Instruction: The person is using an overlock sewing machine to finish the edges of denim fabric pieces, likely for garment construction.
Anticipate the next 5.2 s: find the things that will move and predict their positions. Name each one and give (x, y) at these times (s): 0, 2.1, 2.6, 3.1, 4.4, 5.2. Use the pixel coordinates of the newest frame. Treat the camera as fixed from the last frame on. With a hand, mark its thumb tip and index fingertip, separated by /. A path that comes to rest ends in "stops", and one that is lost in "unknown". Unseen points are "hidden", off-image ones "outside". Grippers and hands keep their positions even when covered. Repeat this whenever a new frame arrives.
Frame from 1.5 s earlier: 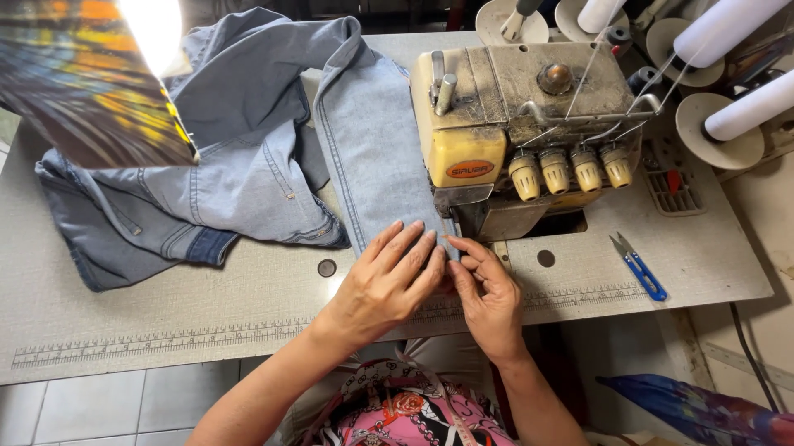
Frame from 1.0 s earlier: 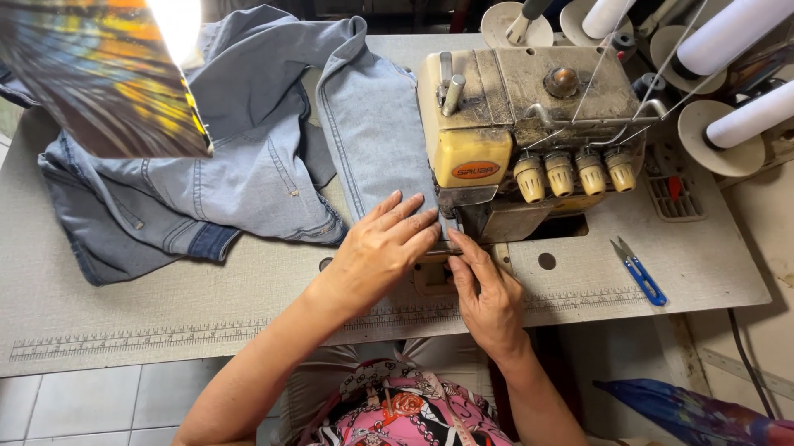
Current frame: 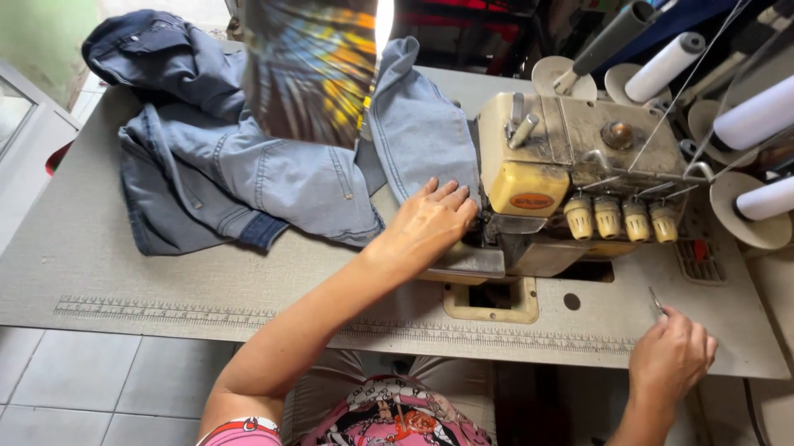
light blue denim jeans: (292, 180) (212, 215) (224, 229) (164, 252) outside outside
dark blue inside-out jeans: (167, 62) (167, 62) (167, 62) (167, 62) outside (124, 299)
blue thread snips: (660, 310) hidden (575, 340) (590, 344) stops
left hand: (453, 218)/(468, 203) (335, 228)/(287, 144) (317, 200)/(296, 180) (258, 211)/(256, 180) outside (304, 324)/(310, 300)

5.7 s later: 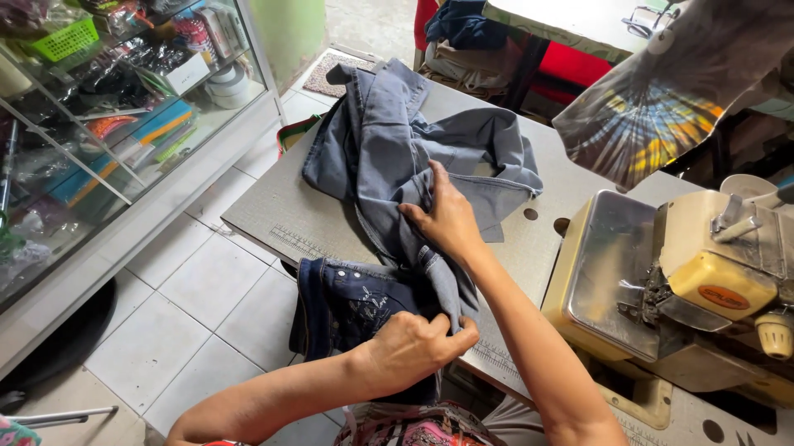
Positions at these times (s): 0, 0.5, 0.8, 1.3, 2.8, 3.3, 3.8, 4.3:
dark blue inside-out jeans: (397, 235) (317, 204) (283, 185) (303, 167) (434, 190) stops
blue thread snips: (744, 440) (744, 440) (744, 440) (744, 440) (744, 440) (744, 440) (744, 440) outside
left hand: (441, 331)/(463, 325) (205, 153)/(205, 127) (150, 103)/(143, 75) (179, 31)/(178, 22) (500, 242)/(499, 244) (502, 208)/(500, 208) (434, 238)/(433, 236) (492, 228)/(487, 215)
right hand: (409, 208)/(425, 166) (387, 334)/(380, 313) (430, 257)/(417, 228) (403, 298)/(394, 288) (500, 316)/(502, 297) (501, 316)/(501, 297) (526, 349)/(533, 321) outside

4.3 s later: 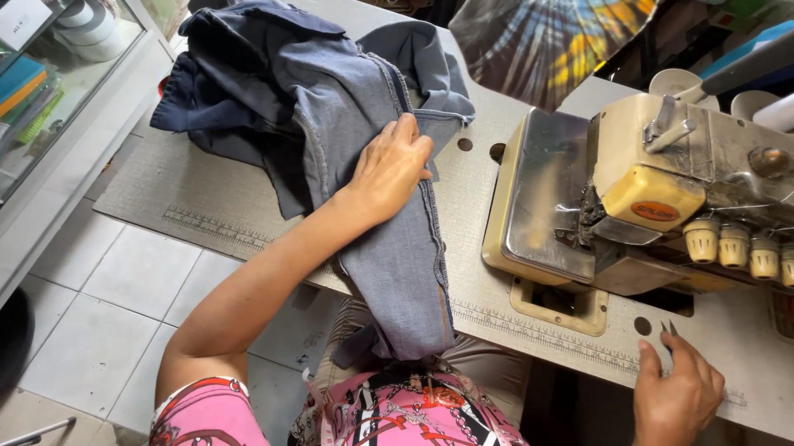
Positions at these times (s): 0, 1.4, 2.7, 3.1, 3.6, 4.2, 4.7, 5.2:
dark blue inside-out jeans: (347, 139) (327, 142) (348, 144) (344, 142) (355, 140) (377, 126) (443, 144) (470, 144)
blue thread snips: (677, 353) (409, 181) (698, 342) (689, 340) (704, 355) stops
left hand: (422, 170)/(414, 158) (393, 174)/(386, 176) (374, 209)/(391, 193) (429, 219)/(425, 225) (447, 245)/(434, 235) (503, 160)/(497, 151) (579, 210)/(578, 172) (577, 256)/(584, 211)
right hand: (649, 348)/(669, 338) (406, 189)/(420, 194) (689, 343)/(705, 330) (672, 340)/(686, 327) (443, 280)/(446, 265) (477, 285)/(466, 281) (542, 318)/(537, 325) (543, 323)/(536, 333)

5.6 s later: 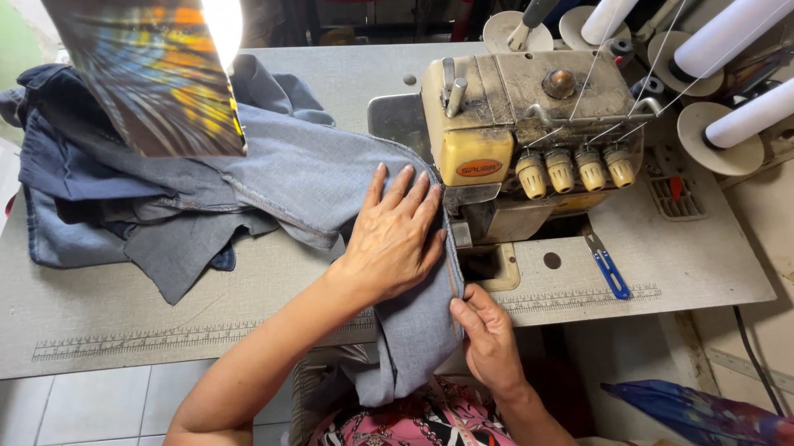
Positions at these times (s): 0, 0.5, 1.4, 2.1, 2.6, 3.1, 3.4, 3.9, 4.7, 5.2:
dark blue inside-out jeans: (285, 171) (298, 166) (308, 153) (307, 150) (306, 140) (308, 134) (306, 128) (316, 128) (323, 120) (326, 116)
left hand: (445, 235)/(439, 186) (438, 204)/(445, 161) (423, 188)/(436, 170) (424, 171)/(437, 156) (421, 154)/(431, 141) (415, 141)/(424, 128) (413, 128)/(416, 127) (444, 254)/(431, 219) (437, 236)/(438, 206) (427, 205)/(431, 178)
right hand: (455, 303)/(448, 310) (463, 275)/(456, 283) (460, 290)/(449, 292) (462, 288)/(460, 295) (464, 283)/(462, 289) (460, 276)/(458, 278) (455, 277)/(457, 274) (450, 299)/(451, 296) (452, 294)/(452, 291) (453, 287)/(452, 286)

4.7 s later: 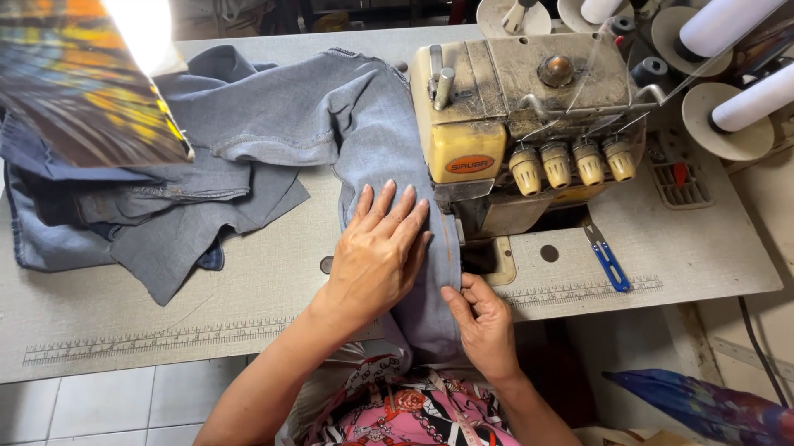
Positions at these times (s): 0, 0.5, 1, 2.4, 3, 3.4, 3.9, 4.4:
dark blue inside-out jeans: (304, 114) (308, 110) (313, 103) (326, 107) stops
left hand: (428, 234)/(428, 202) (418, 200)/(421, 172) (407, 163)/(415, 144) (422, 209)/(422, 181) (404, 166)/(406, 154) (426, 251)/(434, 226) (427, 224)/(432, 194) (421, 193)/(423, 163)
right hand: (446, 292)/(446, 289) (447, 284)/(446, 283) (440, 278)/(438, 275) (446, 287)/(444, 286) (444, 281)/(441, 274) (453, 274)/(465, 258) (451, 257)/(450, 231) (450, 257)/(448, 231)

